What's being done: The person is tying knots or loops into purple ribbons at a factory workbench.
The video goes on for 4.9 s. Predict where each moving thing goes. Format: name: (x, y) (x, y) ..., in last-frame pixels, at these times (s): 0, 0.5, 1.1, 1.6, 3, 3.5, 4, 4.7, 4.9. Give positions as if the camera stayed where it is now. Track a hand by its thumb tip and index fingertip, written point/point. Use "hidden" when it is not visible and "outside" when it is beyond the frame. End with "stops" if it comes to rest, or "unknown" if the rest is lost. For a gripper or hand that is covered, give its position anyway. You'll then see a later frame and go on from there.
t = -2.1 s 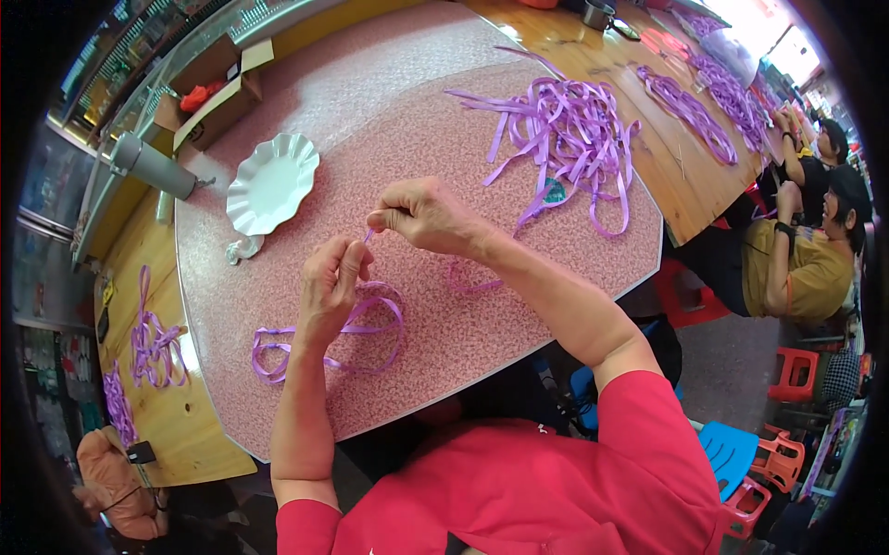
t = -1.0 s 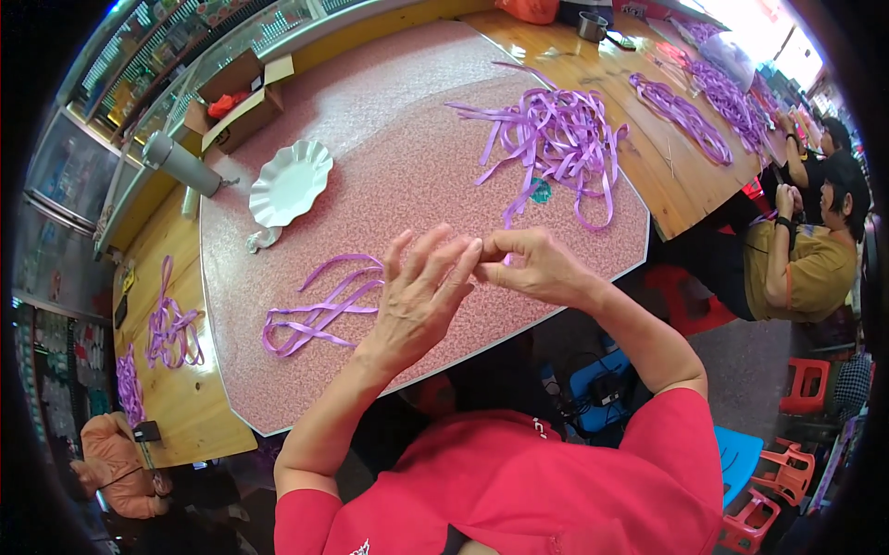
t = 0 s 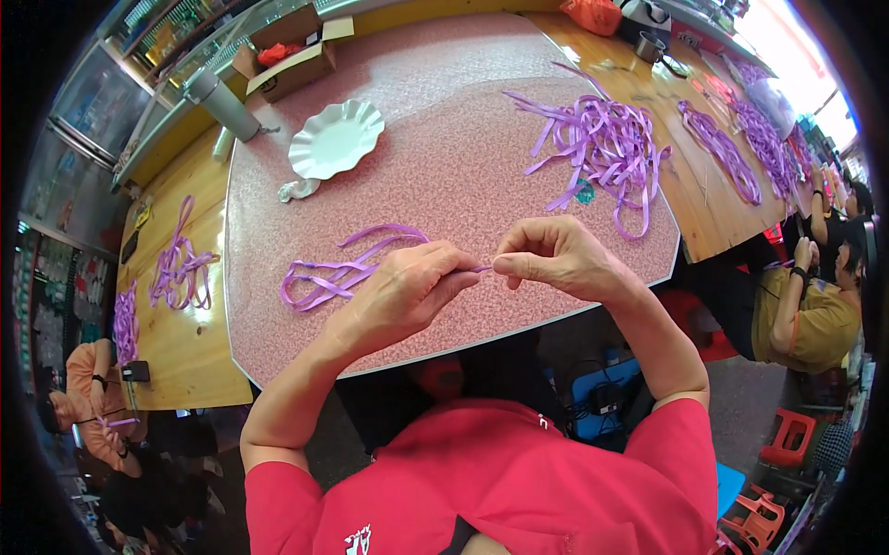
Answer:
purple ribbon: (483, 269) (448, 206) (446, 193) (459, 225) (486, 243) (444, 233) (477, 252) (467, 295) (469, 295)
left hand: (472, 283)/(475, 269) (316, 235)/(314, 241) (248, 255)/(255, 254) (501, 311)/(523, 289) (338, 188)/(365, 178) (455, 244)/(459, 246) (457, 245)/(464, 233) stops
right hand: (500, 265)/(499, 268) (606, 193)/(603, 198) (657, 178)/(653, 176) (621, 205)/(607, 186) (716, 226)/(708, 207) (468, 232)/(452, 220) (465, 227)/(458, 219) (483, 237)/(474, 222) (479, 243)/(472, 228)

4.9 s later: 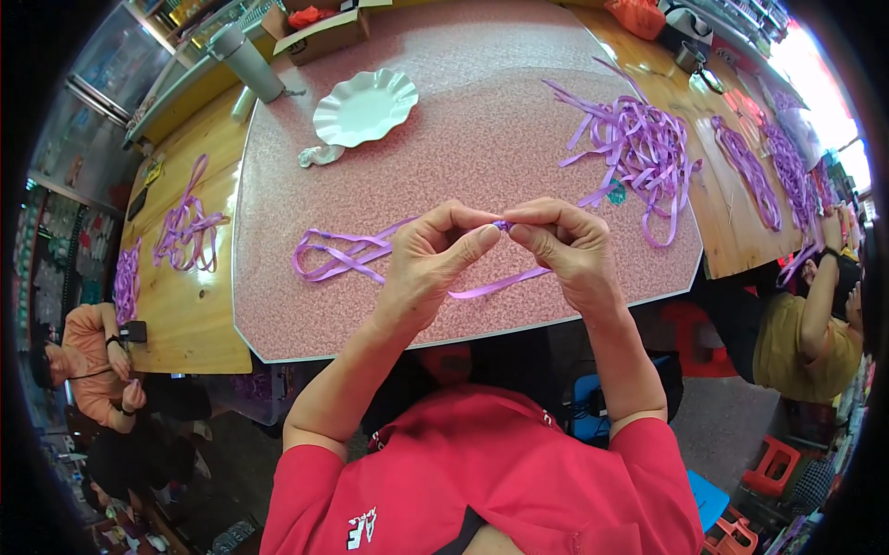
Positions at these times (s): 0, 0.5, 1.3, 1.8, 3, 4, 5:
purple ribbon: (497, 284) (497, 284) (495, 279) (500, 275) (506, 235) (518, 239) (375, 244)
left hand: (491, 234)/(495, 223) (494, 240)/(493, 231) (501, 234)/(498, 226) (500, 234)/(500, 219) (497, 231)/(503, 250) (494, 231)/(500, 238) (302, 230)/(291, 217)
right hand: (514, 231)/(509, 215) (518, 230)/(512, 217) (523, 230)/(515, 218) (517, 226)/(512, 214) (505, 242)/(512, 230) (510, 246)/(509, 228) (580, 163)/(584, 154)

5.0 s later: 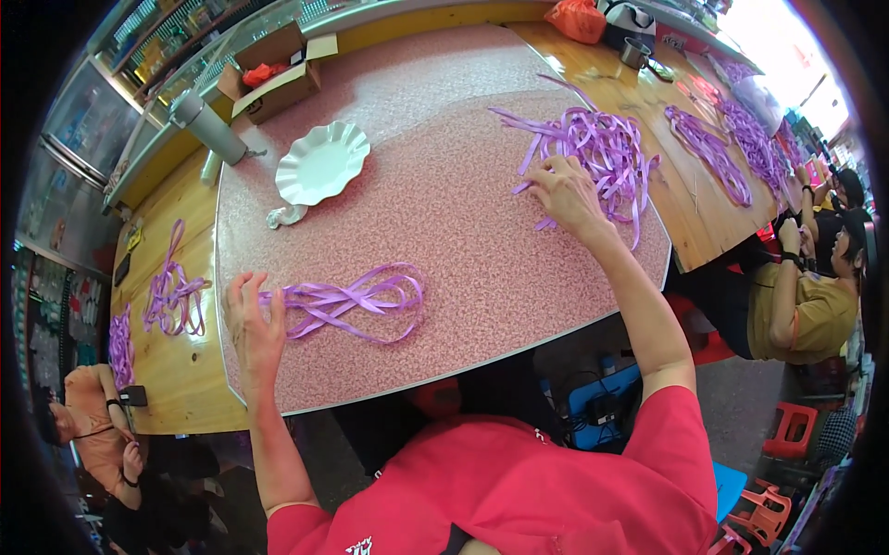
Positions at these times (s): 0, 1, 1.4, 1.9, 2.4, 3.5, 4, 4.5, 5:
purple ribbon: (525, 185) (465, 264) (476, 262) (478, 273) (482, 277) (483, 278) (439, 221) (439, 220) (483, 263)
left hand: (278, 291)/(266, 279) (388, 225)/(382, 229) (343, 192)/(319, 175) (407, 223)/(402, 202) (406, 229)/(401, 210) (399, 231)/(396, 225) (398, 226)/(389, 203) (406, 231)/(404, 219) (398, 227)/(399, 228)
right hand: (535, 185)/(538, 176) (397, 226)/(399, 221) (412, 206)/(415, 203) (414, 204)/(413, 212) (412, 213)/(412, 222) (408, 223)/(409, 224) (408, 227)/(410, 219) (413, 223)/(416, 219) (415, 219)/(415, 216)

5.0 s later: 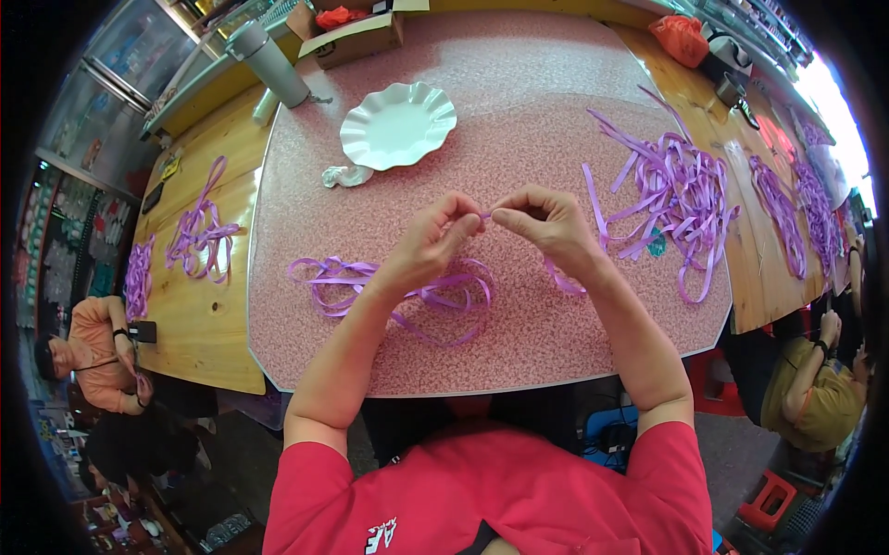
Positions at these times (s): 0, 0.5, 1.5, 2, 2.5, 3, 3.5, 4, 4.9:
purple ribbon: (560, 282) (486, 196) (541, 264) (543, 265) (531, 259) (496, 217) (485, 232) (513, 225) (495, 224)
left hand: (476, 221)/(476, 220) (447, 199)/(454, 195) (477, 213)/(475, 206) (486, 228)/(488, 224) (491, 227)/(484, 217) (482, 217)/(486, 216) (481, 220)/(480, 225) (485, 221)/(480, 219) (484, 222)/(489, 229)
right hand: (498, 216)/(497, 212) (501, 206)/(502, 203) (495, 204)/(494, 211) (496, 204)/(500, 222) (497, 208)/(497, 215) (501, 218)/(503, 216) (496, 235)/(492, 225) (495, 226)/(496, 216) (499, 225)/(502, 223)

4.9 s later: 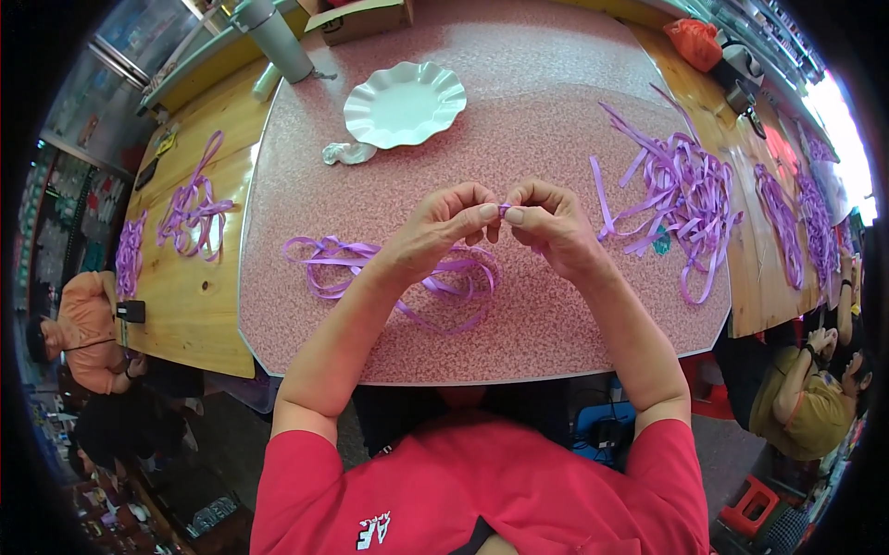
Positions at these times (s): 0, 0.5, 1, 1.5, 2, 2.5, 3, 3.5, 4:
purple ribbon: (504, 210) (533, 255) (498, 192) (538, 256) (544, 257) (528, 205) (494, 203) (543, 263) (528, 205)
left hand: (493, 207)/(498, 214) (497, 206)/(495, 201) (487, 201)/(484, 195) (483, 202)/(480, 197) (479, 205)/(477, 204) (480, 202)/(478, 202) (485, 209)/(483, 204) stops
right hand: (508, 211)/(511, 209) (514, 196)/(512, 202) (501, 199)/(498, 193) (502, 197)/(495, 200) (499, 199)/(493, 198) (496, 203)/(496, 200) (500, 208)/(499, 201) (499, 205)/(496, 196) (505, 205)/(503, 198)

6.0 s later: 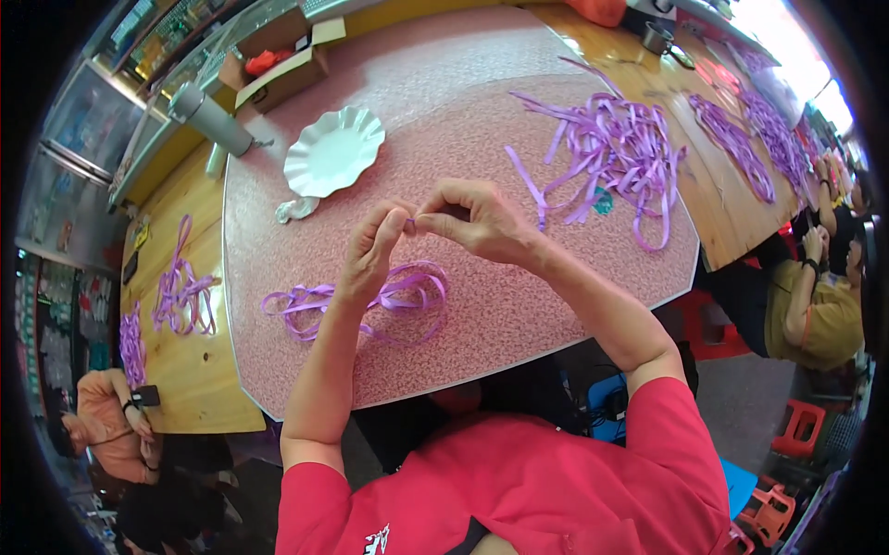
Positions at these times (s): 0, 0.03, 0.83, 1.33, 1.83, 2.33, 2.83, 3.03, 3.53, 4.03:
purple ribbon: (413, 222) (405, 221) (536, 201) (492, 246) (424, 284) (419, 278) (441, 285) (444, 285) (450, 282) (422, 286)
left hand: (409, 215)/(419, 223) (412, 215)/(422, 218) (380, 246)/(383, 244) (391, 289)/(391, 292) (381, 296)/(385, 299) (395, 291)/(398, 290) (405, 294)/(408, 296) (402, 290)/(409, 289) (415, 297)/(406, 286) (405, 290)/(419, 304)
right hand: (419, 222)/(420, 218) (416, 222)/(416, 218) (726, 143)/(719, 140) (565, 192)/(560, 159) (426, 278)/(426, 273) (429, 283)/(425, 274) (425, 294)/(423, 282) (426, 292)/(424, 284) (428, 289)/(428, 279) (438, 283)/(443, 278)

